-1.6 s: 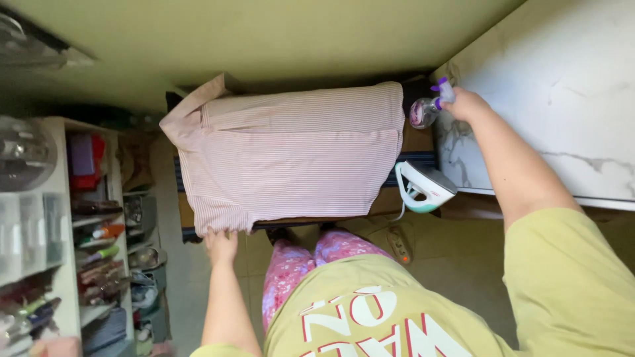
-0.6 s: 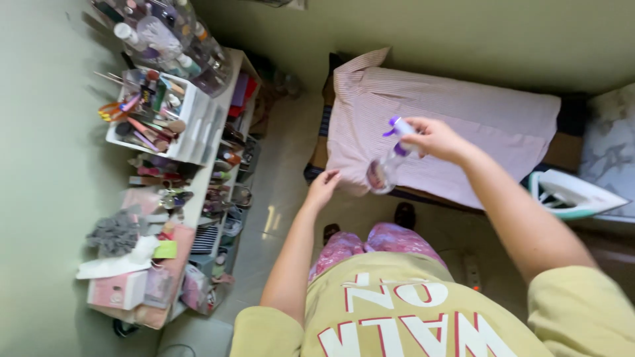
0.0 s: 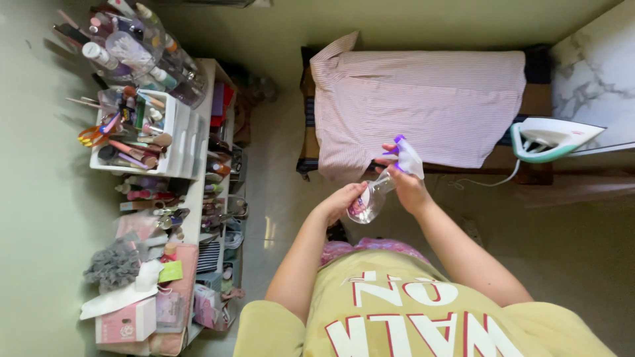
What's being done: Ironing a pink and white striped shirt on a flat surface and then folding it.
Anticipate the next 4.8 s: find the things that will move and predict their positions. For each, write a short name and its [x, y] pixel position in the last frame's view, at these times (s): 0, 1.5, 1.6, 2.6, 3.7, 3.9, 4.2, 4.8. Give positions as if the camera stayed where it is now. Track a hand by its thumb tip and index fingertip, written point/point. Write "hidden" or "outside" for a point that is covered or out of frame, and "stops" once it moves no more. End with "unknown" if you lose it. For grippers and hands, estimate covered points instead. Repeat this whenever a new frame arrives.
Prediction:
clear spray bottle with purple nozzle: [377, 190] [518, 240] [525, 243] [531, 242] [549, 231] [558, 230] [575, 211] outside
left hand: [365, 183]/[369, 195] [368, 169]/[368, 169] [370, 169]/[369, 169] [369, 171]/[368, 170] [369, 164]/[369, 163] [371, 163]/[372, 162] [375, 160]/[375, 160] [382, 149]/[380, 149]
right hand: [389, 172]/[390, 145] [522, 208]/[522, 205] [537, 212]/[539, 208] [539, 209]/[541, 207] [581, 200]/[587, 200] [588, 210]/[600, 209] [624, 193]/outside outside

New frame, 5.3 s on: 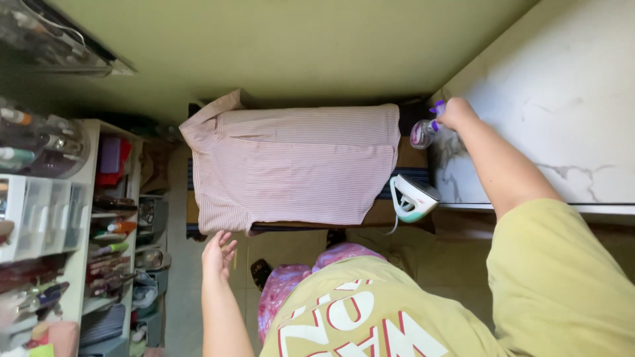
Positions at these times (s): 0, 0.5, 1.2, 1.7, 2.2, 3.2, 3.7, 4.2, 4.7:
clear spray bottle with purple nozzle: [428, 129] [424, 128] [409, 142] stops
white and teal iron: [413, 198] [413, 198] [413, 198] [413, 198] [405, 200] [291, 161] [332, 167] [367, 182] [376, 188]
left hand: [219, 232]/[222, 229] [215, 230]/[218, 227] [214, 195]/[219, 194] [211, 200]/[204, 193] [228, 208]/[220, 193] [215, 181]/[202, 170] stops
right hand: [436, 122]/[449, 115] [431, 118]/[453, 105] [333, 200]/[338, 201] [406, 235]/[436, 240] [413, 230]/[427, 232] [305, 197]/[319, 198] [350, 200]/[362, 206] [390, 209]/[401, 216] [399, 218]/[410, 224]

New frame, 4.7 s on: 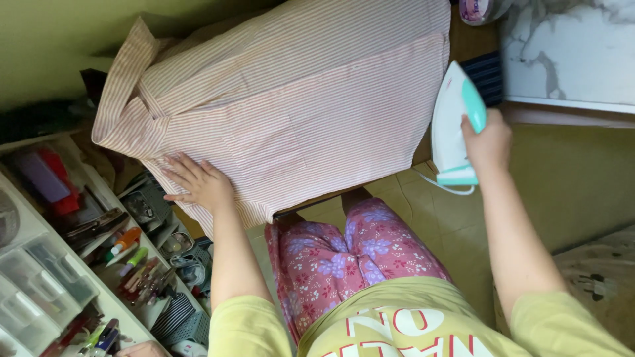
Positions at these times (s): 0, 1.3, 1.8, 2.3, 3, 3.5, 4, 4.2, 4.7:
white and teal iron: [458, 119] [319, 152] [228, 189] [274, 155] [412, 124] [352, 164] [299, 182] [264, 201] [217, 206]
pink and white striped shirt: [281, 104] [281, 104] [276, 109] [277, 104] [289, 115] [294, 111] [286, 111] [284, 112] [269, 123]
left hand: [202, 160]/[177, 151] [175, 194]/[146, 194] [167, 203]/[170, 207] [177, 200]/[179, 204] [181, 205]/[183, 211] [202, 219]/[200, 225] [197, 223]/[198, 225] stops
right hand: [464, 116]/[481, 116] [324, 154]/[339, 132] [229, 198]/[229, 178] [279, 154]/[292, 140] [424, 112]/[441, 110] [354, 171]/[360, 151] [306, 195]/[306, 176] [269, 210]/[263, 191] [222, 216]/[218, 198]

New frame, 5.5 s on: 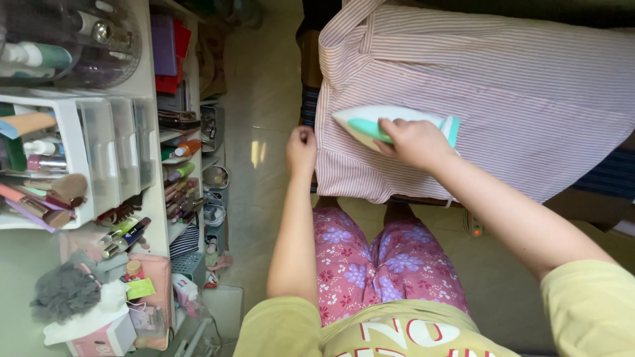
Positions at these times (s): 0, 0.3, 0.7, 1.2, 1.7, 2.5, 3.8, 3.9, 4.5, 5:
white and teal iron: [390, 129] [416, 97] [428, 125] [477, 128] [518, 115] [584, 123] outside outside outside [545, 185]
pink and white striped shirt: [466, 102] [469, 105] [472, 102] [486, 102] stops
left hand: [311, 132]/[309, 131] [323, 104]/[316, 105] [318, 101]/[313, 104] [337, 86]/[320, 87] [355, 92]/[352, 73] [379, 81]/[378, 58] [380, 82]/[379, 56] [380, 82]/[378, 56] [385, 86]/[379, 60] [395, 113]/[381, 89]
right hand: [378, 142]/[386, 124] [401, 106]/[417, 92] [418, 142]/[421, 121] [467, 138]/[477, 120] [505, 121]/[521, 103] [586, 122]/[610, 112] outside outside outside [541, 189]/[558, 173]

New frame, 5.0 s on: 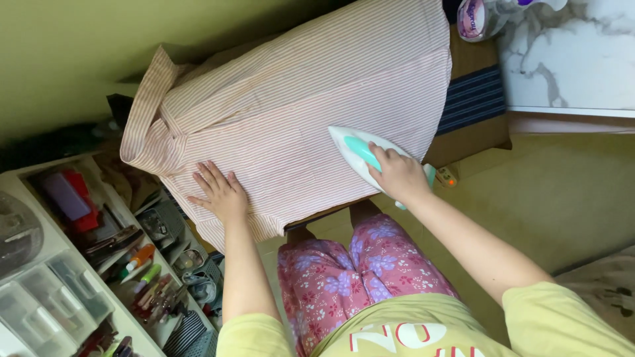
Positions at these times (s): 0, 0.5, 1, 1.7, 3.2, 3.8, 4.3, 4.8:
white and teal iron: [374, 159] [430, 118] [450, 105] [455, 104] [244, 138] [353, 100] [426, 94] [457, 114]
left hand: [230, 173]/[207, 161] [229, 174]/[207, 163] [229, 175]/[206, 164] [226, 175]/[205, 164] [169, 175]/[135, 156] [175, 175]/[141, 155] [182, 171]/[149, 157] [221, 187]/[193, 181]
right hand: [373, 165]/[378, 143] [434, 114]/[448, 98] [457, 95]/[474, 83] [462, 93]/[482, 82] [243, 146]/[234, 128] [354, 95]/[359, 76] [428, 88]/[442, 73] [457, 111]/[471, 95]

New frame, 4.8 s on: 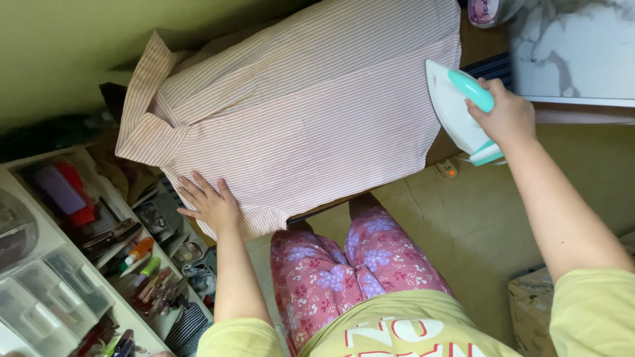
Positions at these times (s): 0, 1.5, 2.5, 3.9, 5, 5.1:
white and teal iron: [465, 107] [434, 129] [466, 121] [457, 99] [431, 127] [390, 139]
left hand: [221, 180]/[193, 173] [238, 168]/[213, 154] [236, 168]/[211, 155] [239, 141]/[214, 128] [220, 162]/[190, 154] [208, 180]/[176, 178]
right hand: [466, 104]/[482, 87] [439, 125]/[453, 112] [476, 113]/[494, 103] [466, 89]/[484, 78] [435, 121]/[455, 105] [395, 134]/[411, 116]

